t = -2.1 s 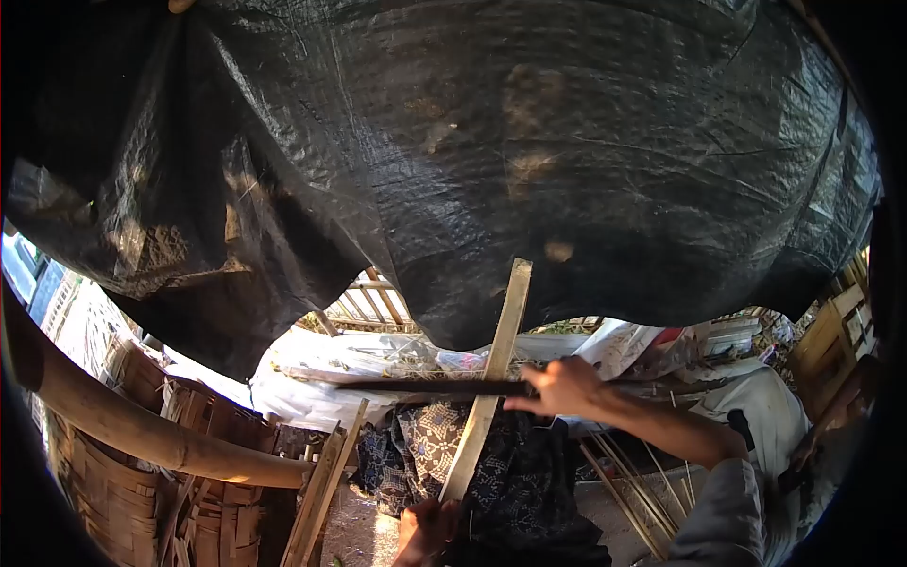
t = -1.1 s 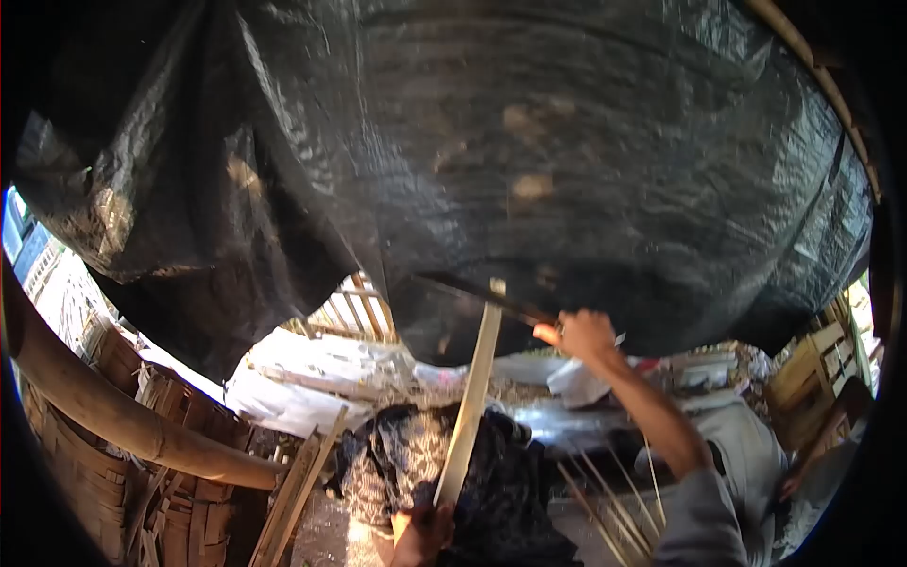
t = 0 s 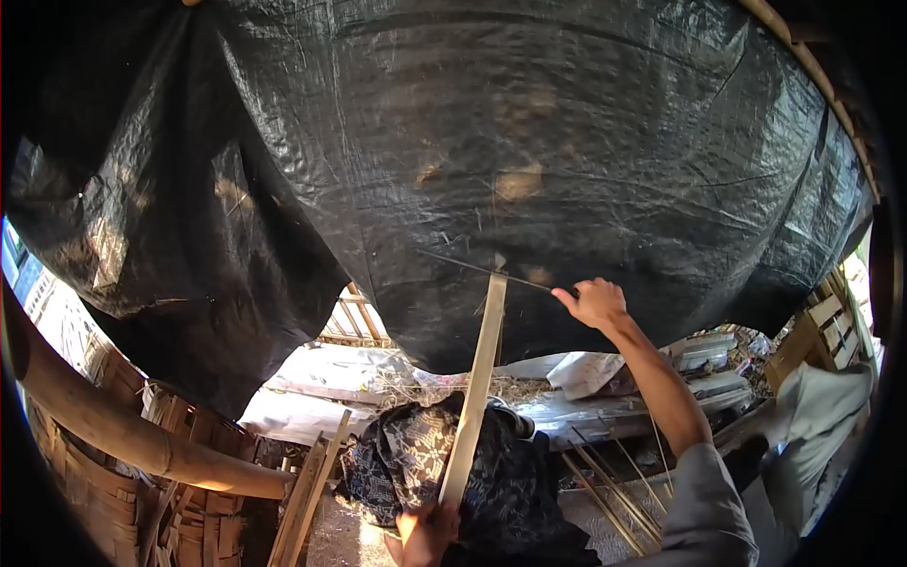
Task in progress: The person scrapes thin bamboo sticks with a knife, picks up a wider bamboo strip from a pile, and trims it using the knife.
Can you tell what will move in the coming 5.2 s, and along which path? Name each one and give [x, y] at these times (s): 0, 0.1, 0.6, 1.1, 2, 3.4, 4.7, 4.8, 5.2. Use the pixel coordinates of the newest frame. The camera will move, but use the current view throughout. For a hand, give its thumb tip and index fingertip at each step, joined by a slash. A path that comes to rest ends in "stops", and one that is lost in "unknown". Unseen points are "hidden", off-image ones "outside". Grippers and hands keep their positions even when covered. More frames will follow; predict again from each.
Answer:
long dark-bladed knife: [507, 278] [505, 288] [449, 426] [457, 467] [479, 307] [561, 384] [500, 327] [499, 299] [452, 479]
wide flat bamboo strip: [478, 394] [478, 388] [489, 380] [492, 372] [479, 379] [480, 386] [463, 387] [461, 382] [457, 382]
left hand: [450, 505]/[449, 512] [457, 497]/[458, 507] [455, 496]/[452, 487] [454, 499]/[454, 494] [465, 493]/[469, 504] [454, 502]/[463, 519] [453, 512]/[451, 532] [452, 511]/[451, 531] [440, 511]/[443, 531]
right hand: [542, 320]/[572, 312] [543, 312]/[572, 305] [514, 432]/[528, 387] [515, 458]/[535, 421] [528, 339]/[556, 335] [578, 442]/[574, 462] [537, 386]/[566, 375] [541, 359]/[570, 358] [516, 463]/[540, 428]

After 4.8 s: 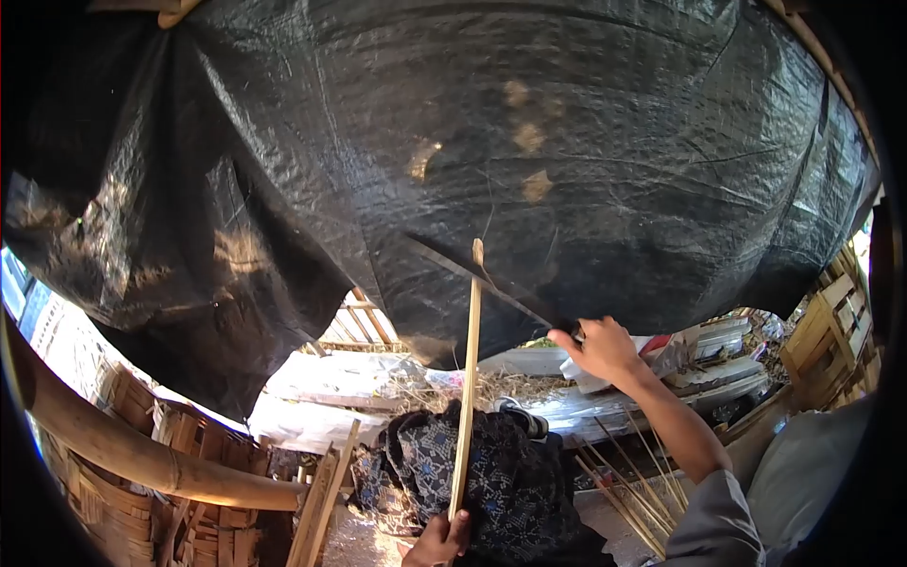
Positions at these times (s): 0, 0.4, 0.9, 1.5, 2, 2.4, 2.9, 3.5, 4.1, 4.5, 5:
long dark-bladed knife: [502, 295] [462, 483] [542, 306] [458, 422] [484, 334] [490, 375] [565, 334] [519, 277] [571, 307] [453, 471] [542, 255]
wide flat bamboo strip: [469, 383] [465, 383] [456, 387] [443, 387] [432, 383] [470, 379] [477, 379] [480, 384] [487, 378] [499, 373] [503, 375]
left hand: [465, 515]/[465, 535] [453, 516]/[457, 535] [448, 520]/[450, 520] [432, 531]/[423, 509] [431, 532]/[433, 511] [467, 510]/[467, 523] [468, 513]/[467, 516] [482, 520]/[460, 507] [477, 516]/[462, 504] [485, 514]/[470, 498] [494, 516]/[473, 504]
right hand: [548, 354]/[579, 352] [527, 464]/[551, 426] [571, 342]/[579, 372] [531, 451]/[544, 430] [541, 364]/[565, 359] [551, 400]/[574, 393] [611, 399]/[620, 400] [559, 313]/[589, 318] [599, 369]/[593, 404] [541, 478]/[567, 445] [581, 298]/[608, 316]

